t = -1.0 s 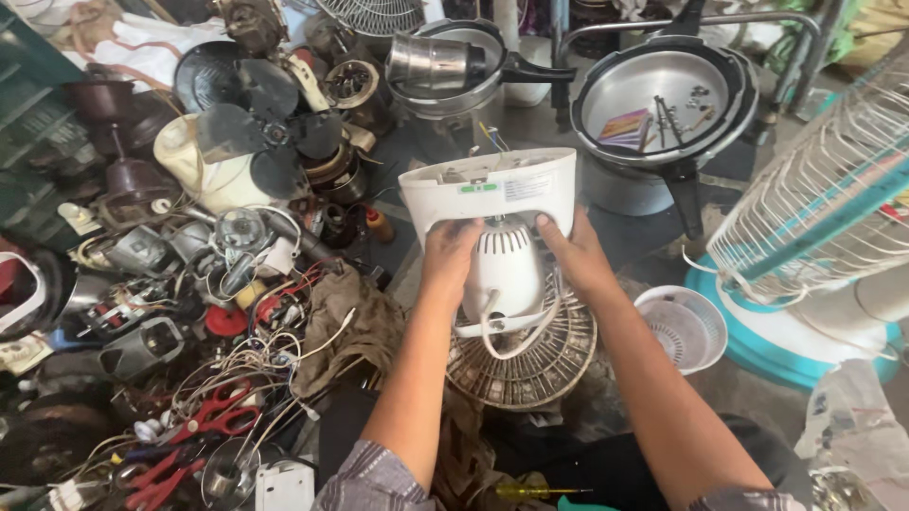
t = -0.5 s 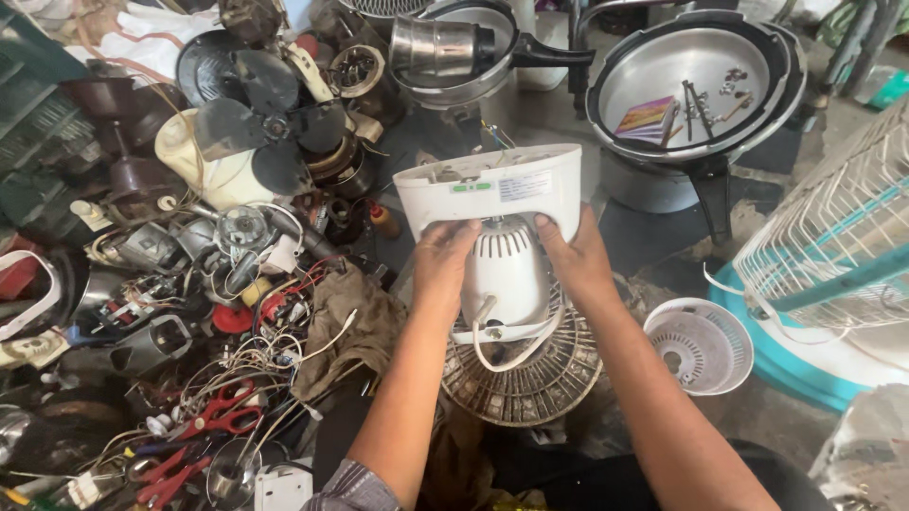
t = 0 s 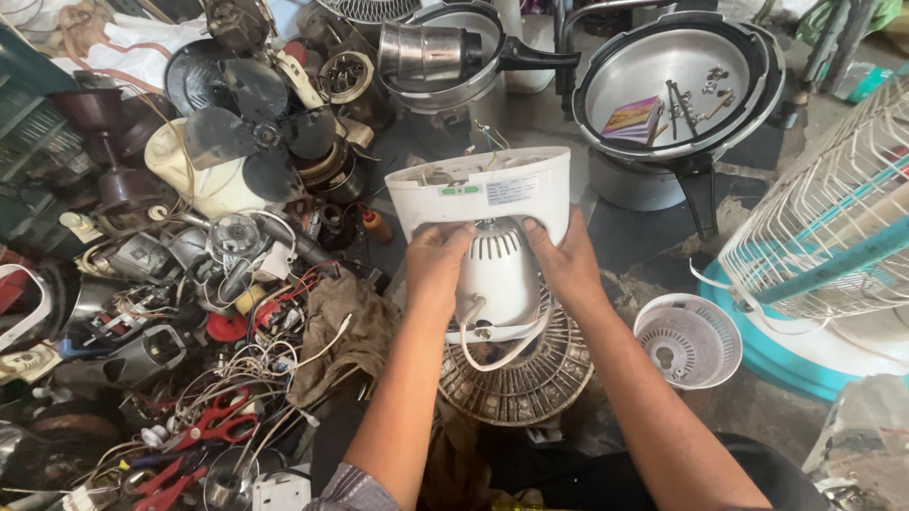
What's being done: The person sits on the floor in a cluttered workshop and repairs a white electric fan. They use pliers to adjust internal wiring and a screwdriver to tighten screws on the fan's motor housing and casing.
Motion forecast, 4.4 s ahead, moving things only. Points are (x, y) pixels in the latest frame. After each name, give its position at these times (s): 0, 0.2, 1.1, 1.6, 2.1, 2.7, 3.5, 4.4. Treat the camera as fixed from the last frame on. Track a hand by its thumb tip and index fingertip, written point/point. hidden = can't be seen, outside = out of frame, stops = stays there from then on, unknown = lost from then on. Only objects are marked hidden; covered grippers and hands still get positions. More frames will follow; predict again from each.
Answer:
left hand: (469, 227)/(469, 223) (466, 222)/(468, 220) (460, 231)/(458, 225) (457, 231)/(457, 227) (455, 222)/(453, 217) (463, 239)/(457, 226) (485, 243)/(470, 215) (492, 253)/(463, 212)

